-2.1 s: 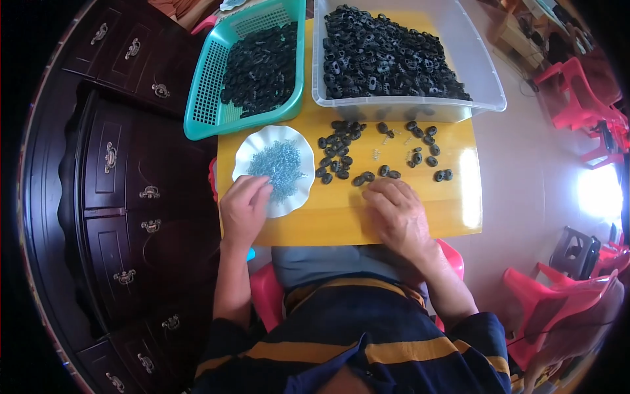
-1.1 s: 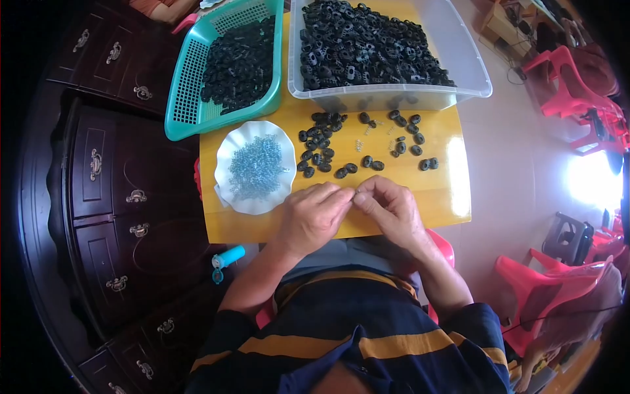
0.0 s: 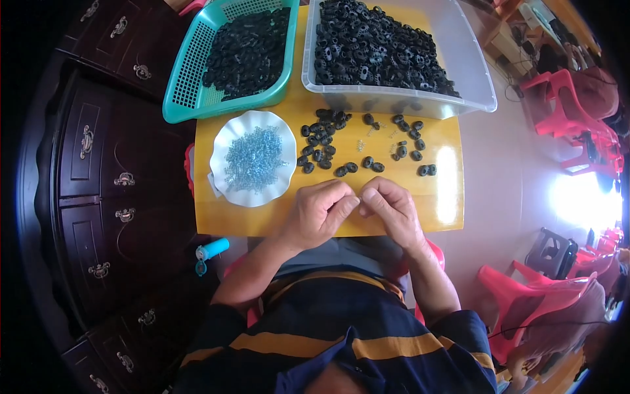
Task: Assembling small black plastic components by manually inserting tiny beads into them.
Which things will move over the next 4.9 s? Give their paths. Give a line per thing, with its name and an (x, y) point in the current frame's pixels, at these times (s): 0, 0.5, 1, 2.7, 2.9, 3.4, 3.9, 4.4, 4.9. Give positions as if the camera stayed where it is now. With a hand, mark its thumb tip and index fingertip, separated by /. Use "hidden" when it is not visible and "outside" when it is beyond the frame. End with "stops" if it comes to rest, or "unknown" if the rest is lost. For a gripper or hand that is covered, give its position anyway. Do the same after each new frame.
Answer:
black oval plastic component: (378, 167) (378, 167) (378, 167) (369, 185) (368, 185) (370, 182) (377, 180) (376, 180) (371, 185)
tiny metal spring: (359, 200) (361, 199) hidden hidden hidden (361, 179) (368, 185) stops
left hand: (358, 201)/(351, 200) (357, 200)/(350, 197) (357, 210)/(352, 208) (351, 190)/(354, 183) (351, 183)/(358, 176) (354, 183)/(359, 168) (360, 187)/(364, 172) (362, 186)/(368, 170) (363, 188)/(369, 172)
right hand: (369, 192)/(363, 200) (368, 193)/(362, 197) (393, 172)/(397, 149) (373, 187)/(376, 180) (370, 187)/(372, 183) (373, 185)/(371, 176) (383, 180)/(375, 169) (385, 179)/(374, 173) (377, 183)/(367, 180)

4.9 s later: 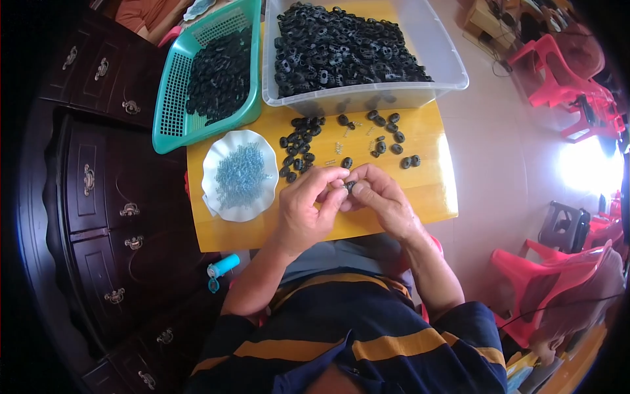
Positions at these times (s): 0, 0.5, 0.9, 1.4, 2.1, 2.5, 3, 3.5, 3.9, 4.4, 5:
black oval plastic component: (350, 186) (345, 229) (346, 226) (344, 225) (355, 185) (354, 179) (351, 181) (349, 184) (350, 184) (350, 196) (350, 201)
tiny metal spring: hidden hidden hidden hidden (331, 165) (336, 177) (341, 181) (342, 184) (344, 185) hidden hidden
left hand: (342, 190)/(344, 173) (358, 176)/(360, 163) (375, 168)/(375, 152) (373, 171)/(373, 165) (326, 172)/(324, 163) (331, 182)/(332, 172) (333, 184)/(335, 176) (338, 187)/(338, 184) (340, 187)/(341, 184) (345, 208)/(356, 188) (351, 215)/(357, 187)
right hand: (356, 183)/(347, 181) (349, 224)/(337, 225) (350, 223)/(337, 225) (349, 221)/(336, 223) (363, 181)/(352, 178) (361, 178)/(354, 171) (358, 182)/(353, 175) (354, 186)/(354, 182) (354, 186)/(353, 183) (359, 188)/(346, 191) (363, 190)/(340, 198)

